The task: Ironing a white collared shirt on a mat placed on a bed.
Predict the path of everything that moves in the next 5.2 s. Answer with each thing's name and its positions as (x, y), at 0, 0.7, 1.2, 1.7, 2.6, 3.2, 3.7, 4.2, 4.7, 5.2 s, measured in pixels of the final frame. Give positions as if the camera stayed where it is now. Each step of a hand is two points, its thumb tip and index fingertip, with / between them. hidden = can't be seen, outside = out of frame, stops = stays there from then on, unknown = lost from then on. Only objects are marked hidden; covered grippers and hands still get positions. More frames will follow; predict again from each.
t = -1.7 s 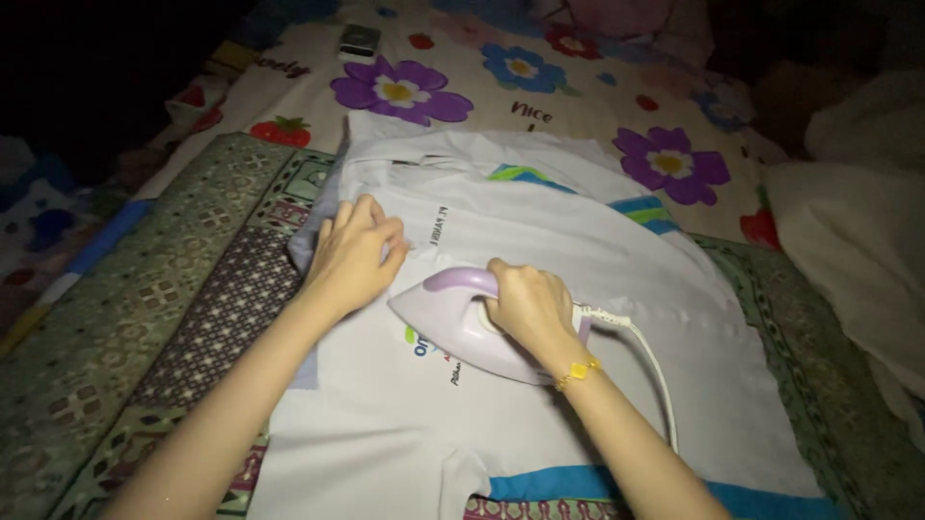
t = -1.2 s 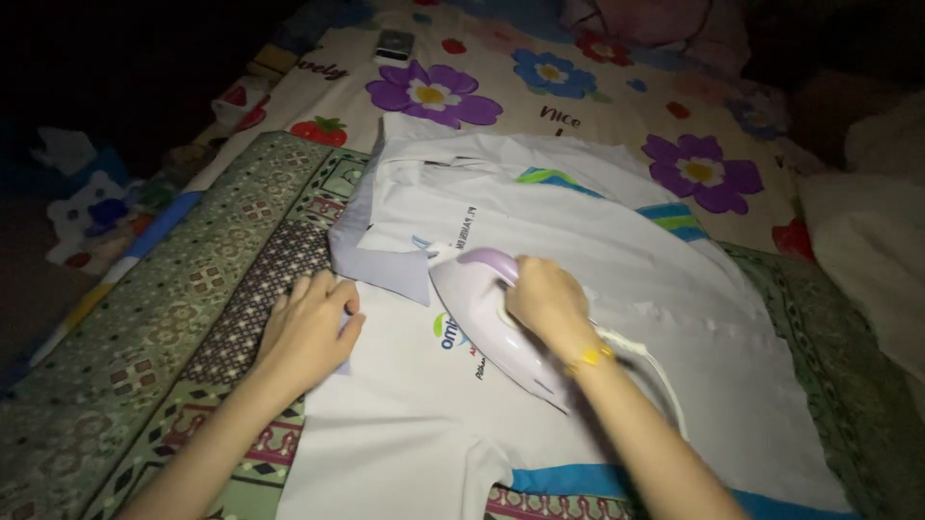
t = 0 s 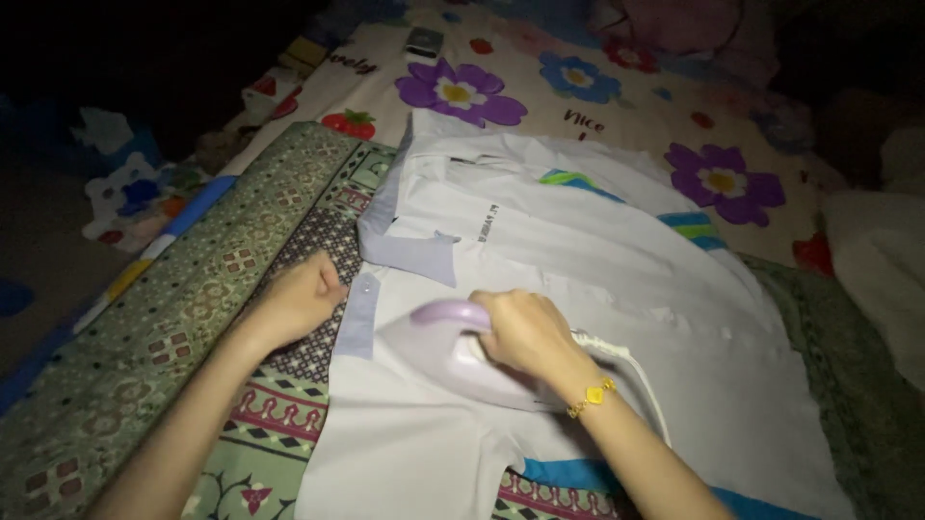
white and purple iron: (474, 355) (550, 353) (474, 302) (479, 304) (526, 310) (598, 389) (604, 397) (552, 339) (543, 323) (602, 378)
left hand: (345, 297)/(331, 293) (431, 261)/(440, 237) (413, 221)/(405, 224) (385, 244)/(388, 246) (401, 317)/(396, 299) (428, 335)/(426, 292) stops
right hand: (491, 325)/(487, 313) (570, 318)/(566, 306) (493, 278)/(490, 260) (504, 276)/(496, 258) (544, 282)/(540, 262) (617, 356)/(618, 340) (581, 363)/(608, 352) (537, 288)/(568, 282) (527, 274)/(561, 270) (589, 326)/(627, 326)

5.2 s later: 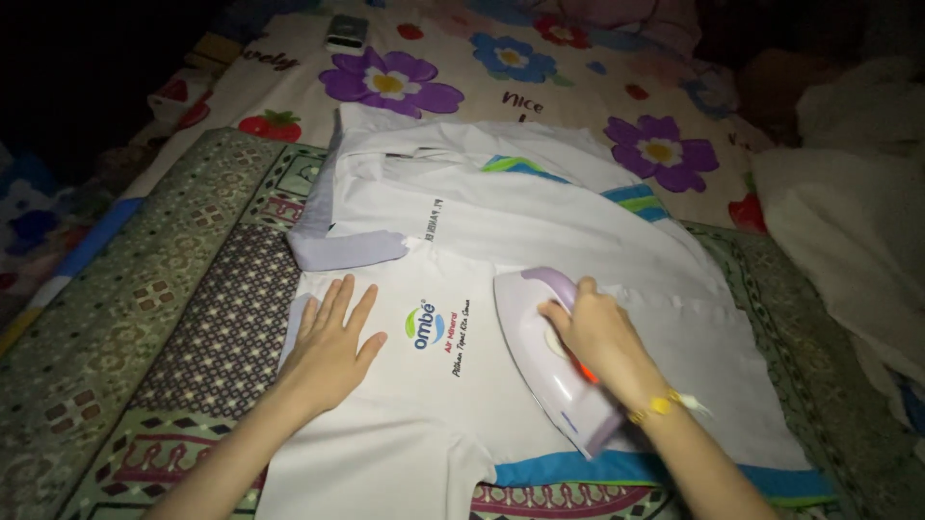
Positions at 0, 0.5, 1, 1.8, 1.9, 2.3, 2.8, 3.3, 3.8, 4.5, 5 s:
white and purple iron: (559, 357) (540, 372) (521, 329) (576, 346) (606, 375) (660, 368) (686, 400) (701, 354) (769, 436) (786, 451) (813, 476)
left hand: (381, 338)/(371, 286) (381, 339)/(371, 288) (386, 337)/(370, 286) (385, 333)/(367, 289) (383, 333)/(365, 288) (418, 354)/(401, 298) (463, 373)/(455, 312) (474, 388)/(471, 324) (485, 398)/(484, 332) (530, 502)/(509, 470) (498, 500)/(493, 479)
right hand: (542, 306)/(580, 302) (517, 320)/(553, 311) (502, 279)/(540, 277) (562, 298)/(602, 297) (593, 325)/(631, 323) (653, 319)/(696, 321) (675, 350)/(714, 349) (697, 307)/(737, 312) (763, 385)/(804, 406) (777, 395)/(817, 409) (795, 462)/(796, 437)

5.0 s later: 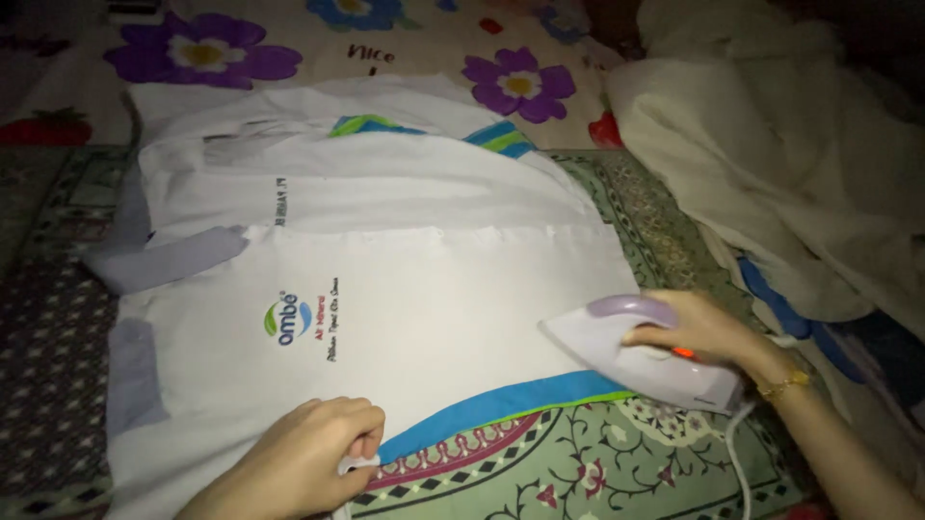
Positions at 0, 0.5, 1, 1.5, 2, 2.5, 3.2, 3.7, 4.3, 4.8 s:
white and purple iron: (643, 351) (452, 378) (442, 390) (621, 335) (745, 301) (740, 280) (747, 287) (710, 261) (715, 249) (704, 250)
left hand: (366, 470)/(356, 453) (249, 393)/(213, 386) (129, 377)/(63, 360) (376, 392)/(372, 331) (369, 404)/(367, 345) (338, 389)/(334, 336) (314, 373)/(305, 325) (317, 374)/(309, 330) (290, 346)/(282, 299) (209, 265)/(191, 222)
right hand: (627, 344)/(629, 323) (438, 381)/(438, 345) (407, 385)/(435, 357) (600, 307)/(633, 298) (748, 272)/(768, 288) (741, 312)/(744, 308) (739, 325)/(753, 316) (705, 287)/(730, 275) (728, 284)/(758, 288) (543, 235)/(539, 213)

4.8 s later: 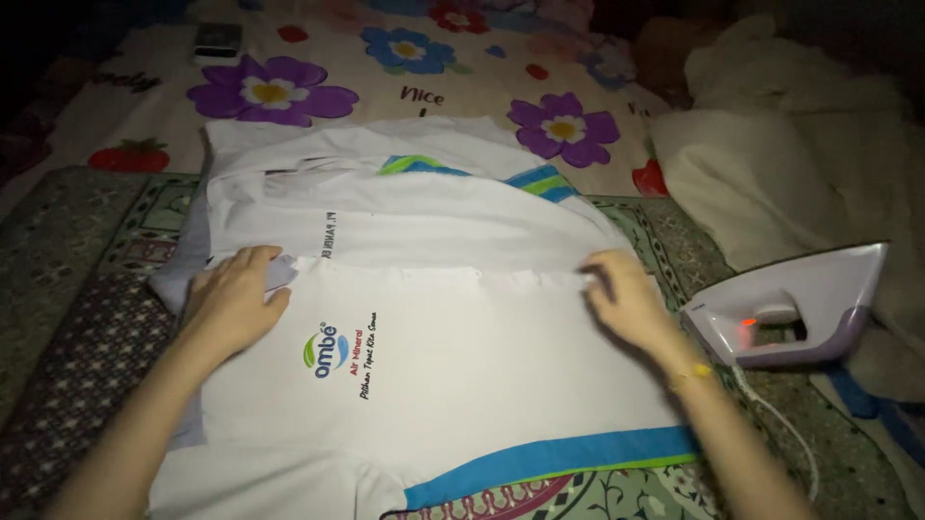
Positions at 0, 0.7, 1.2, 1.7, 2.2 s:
white collared shirt: (419, 292) (413, 287) (413, 318) (417, 316) (423, 316)
left hand: (284, 290)/(273, 250) (263, 284)/(264, 263) (170, 415)/(180, 386) (164, 393)/(143, 409) (197, 409)/(191, 420)
right hand: (601, 283)/(597, 260) (565, 290)/(557, 271) (649, 425)/(646, 405) (705, 397)/(713, 411) (711, 403)/(718, 423)

